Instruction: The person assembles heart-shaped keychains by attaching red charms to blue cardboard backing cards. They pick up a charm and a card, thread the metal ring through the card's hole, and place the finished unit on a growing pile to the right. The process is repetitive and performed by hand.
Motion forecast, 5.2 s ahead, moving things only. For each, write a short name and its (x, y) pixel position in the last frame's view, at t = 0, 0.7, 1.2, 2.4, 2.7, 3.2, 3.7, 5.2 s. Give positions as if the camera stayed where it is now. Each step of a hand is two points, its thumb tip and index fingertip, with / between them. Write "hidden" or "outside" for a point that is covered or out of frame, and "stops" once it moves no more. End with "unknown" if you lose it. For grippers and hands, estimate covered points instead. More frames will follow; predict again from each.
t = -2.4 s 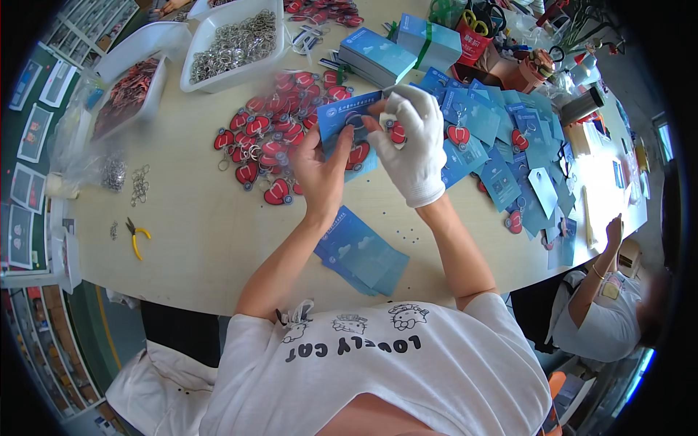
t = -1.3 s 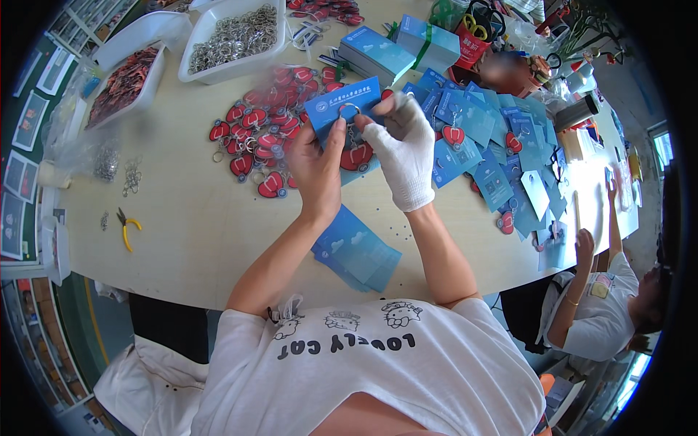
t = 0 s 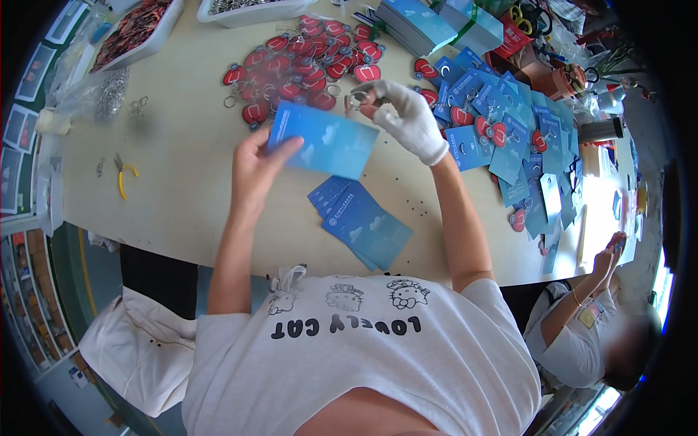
blue backing card: (323, 141) (363, 103) (359, 104) (467, 147) (467, 147) (467, 147) hidden hidden
red heart keychain: (369, 108) (367, 128) (361, 129) (482, 152) (482, 152) (482, 152) (482, 152) hidden
blue backing card: (368, 227) (368, 227) (368, 227) (365, 238) (335, 220) (398, 121) (399, 127) (484, 159)
red heart keychain: hidden (345, 157) (345, 157) (345, 157) (350, 155) (401, 170) (409, 145) (459, 124)
left hand: (302, 140)/(297, 137) (360, 93)/(361, 83) (352, 85)/(352, 71) (351, 226)/(347, 206) (322, 209)/(320, 199) (364, 116)/(364, 101) (374, 111)/(378, 104) (362, 202)/(343, 156)
right hand: (375, 112)/(370, 102) (385, 100)/(376, 100) (371, 101)/(372, 109) (379, 184)/(372, 168) (377, 177)/(374, 164) (405, 142)/(401, 139) (416, 127)/(417, 112) (489, 144)/(504, 121)

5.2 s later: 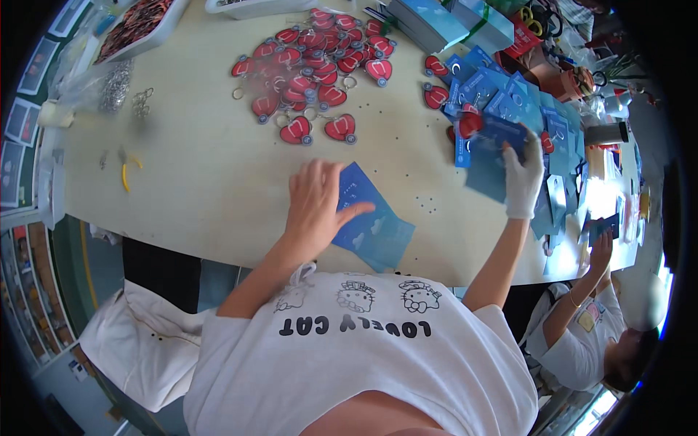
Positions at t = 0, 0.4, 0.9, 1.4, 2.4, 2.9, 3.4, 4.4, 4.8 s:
blue backing card: (494, 158) (483, 178) stops
red heart keychain: (469, 122) (484, 136) stops
pile of red heart keychains: (309, 68) (310, 59) (313, 102) (321, 118) (328, 98) (334, 86) stops
blue backing card: (373, 227) (373, 227) (373, 227) (367, 228) (361, 169) (352, 194) (356, 207) (312, 205) (316, 188)
green ribbon strap: hidden hidden (403, 71) (403, 71) (403, 71) (403, 71) (402, 41) (399, 33) (399, 33)
left hand: (371, 198)/(354, 151) (278, 98)/(255, 67) (306, 91)/(300, 66) (330, 248)/(336, 202) (325, 155)/(321, 98) (347, 226)/(338, 169) (372, 230)/(361, 179) (282, 183)/(283, 176) (300, 157)/(304, 150)
right hand: (498, 143)/(513, 122) (371, 39)/(364, 26) (327, 75)/(330, 55) (394, 238)/(400, 190) (366, 161)/(383, 138) (386, 144)/(421, 114) (389, 27)/(386, 23) (330, 154)/(331, 141) (377, 128)/(381, 119)

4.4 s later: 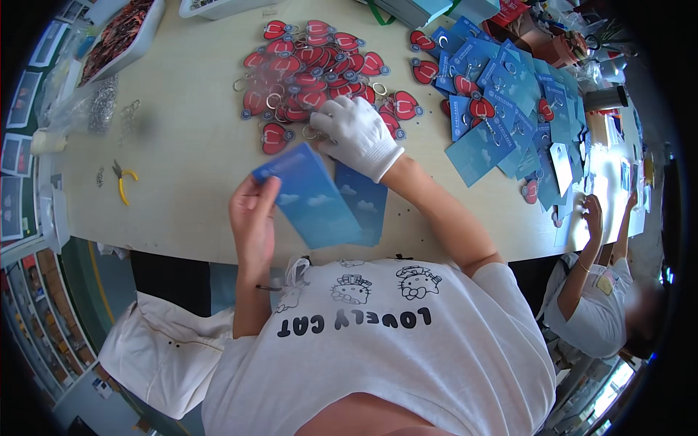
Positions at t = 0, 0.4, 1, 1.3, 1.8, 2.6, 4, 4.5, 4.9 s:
blue backing card: (309, 196) (311, 179) (353, 99) (357, 99) (368, 103) (507, 125) stops
red heart keychain: hidden (350, 120) (377, 138) (368, 128) (374, 145) (493, 110) stops
blue backing card: hidden (292, 192) (292, 192) (292, 192) (292, 192) (298, 171) (356, 94) (367, 101) (358, 114)
red heart keychain: hidden hidden hidden hidden hidden (372, 117) (371, 126) (376, 139) (367, 155)
left hand: (276, 177)/(277, 170) (293, 149)/(296, 141) (348, 106)/(344, 95) (348, 107)/(347, 92) (365, 120)/(341, 82) (298, 153)/(283, 155) (344, 102)/(339, 88) (351, 106)/(348, 89) (357, 118)/(356, 98)
right hand: (323, 143)/(323, 129) (367, 110)/(370, 100) (377, 101)/(381, 98) (381, 101)/(396, 96) (390, 101)/(413, 67) (370, 126)/(376, 116) (384, 96)/(405, 85) (384, 93)/(421, 75) (387, 114)/(409, 62)

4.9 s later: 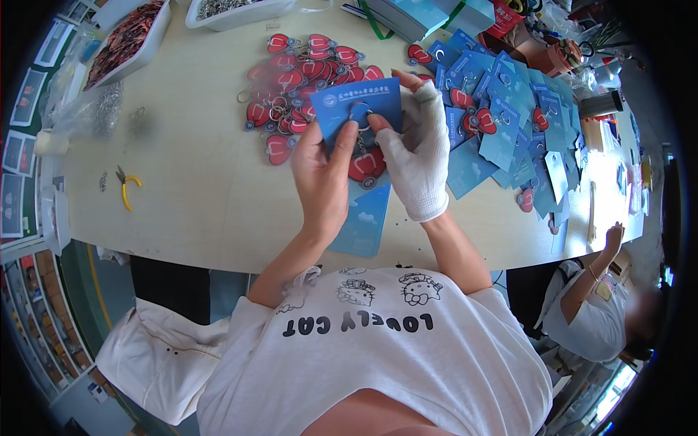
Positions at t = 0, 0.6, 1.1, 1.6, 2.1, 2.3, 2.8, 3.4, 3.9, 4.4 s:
blue backing card: (359, 125) (492, 128) (492, 128) (492, 128) (492, 128) (492, 128) hidden hidden hidden hidden
red heart keychain: (366, 165) (469, 104) (469, 104) (469, 104) (469, 104) (469, 104) hidden hidden hidden hidden
blue backing card: (363, 218) (363, 213) (327, 198) (339, 110) (345, 117) (345, 121) (444, 123) (470, 125) stops
red heart keychain: hidden (400, 115) (396, 113) (344, 160) (356, 145) (362, 154) (418, 147) (439, 105) stops
red heart keychain: hidden hidden hidden hidden hidden hidden (386, 118) (393, 123) (389, 131) (400, 144)
left hand: (357, 130)/(357, 111) (359, 200)/(337, 175) (319, 170)/(314, 161) (325, 117)/(321, 105) (341, 121)/(337, 106) (335, 120)/(332, 101) (346, 155)/(317, 127) (345, 189)/(307, 147) (336, 185)/(295, 150) (330, 191)/(314, 151)
right hand: (386, 126)/(407, 76) (404, 110)/(406, 97) (409, 107)/(404, 99) (372, 113)/(363, 109) (370, 112)/(373, 106) (365, 109)/(375, 91) (459, 113)/(468, 82) (387, 131)/(391, 106) (388, 128)/(396, 111) (405, 123)/(407, 116)

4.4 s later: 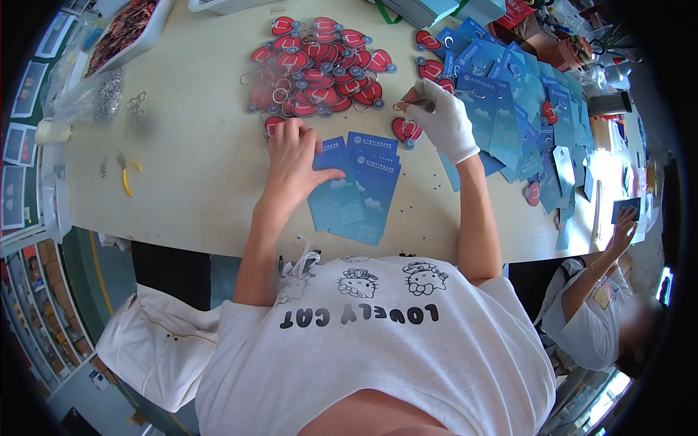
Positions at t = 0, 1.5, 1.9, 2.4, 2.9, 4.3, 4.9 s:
blue backing card: (333, 185) (369, 119) (357, 105) (369, 94) (370, 97) (472, 111) (472, 111)
red heart keychain: (406, 129) (380, 133) (369, 136) (380, 128) (381, 134) (439, 68) (439, 68)
left hand: (333, 176)/(317, 134) (345, 134)/(332, 107) (356, 114)/(348, 96) (356, 97)/(357, 81) (360, 93)/(360, 80) (284, 131)/(251, 102) (371, 196)/(341, 144)
right hand: (411, 109)/(413, 102) (389, 116)/(385, 105) (383, 107)/(381, 93) (391, 91)/(402, 62) (392, 88)/(393, 68) (330, 56)/(330, 30) (297, 22)/(299, 15)

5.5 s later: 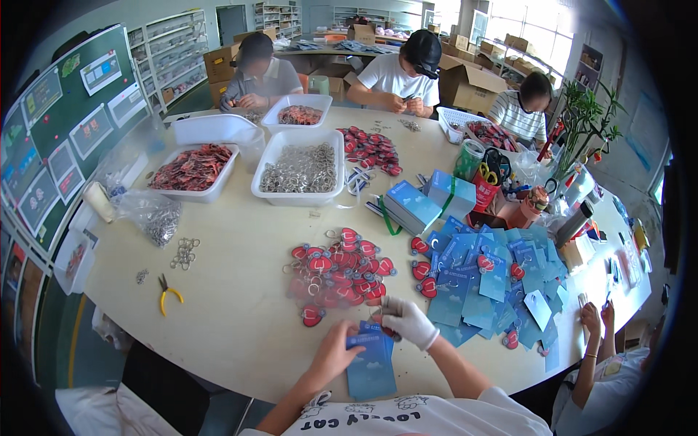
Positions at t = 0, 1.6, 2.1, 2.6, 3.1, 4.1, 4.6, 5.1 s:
blue backing card: (369, 365) (371, 309) (371, 319) (376, 315) (377, 317) (375, 325) (373, 322) (360, 305)
red heart keychain: (390, 330) (379, 320) (378, 338) (382, 336) (385, 335) (370, 344) (369, 342) (366, 325)
left hand: (364, 349)/(355, 326) (369, 304)/(353, 290) (370, 311)/(356, 292) (373, 312)/(359, 296) (375, 314)/(362, 298) (368, 312)/(364, 295) (369, 312)/(362, 296) (355, 311)/(343, 303)
right hand: (380, 315)/(372, 302) (382, 297)/(387, 287) (387, 316)/(389, 279) (386, 308)/(388, 296) (388, 309)/(389, 291) (391, 307)/(379, 309) (396, 300)/(385, 296) (362, 349)/(367, 331)

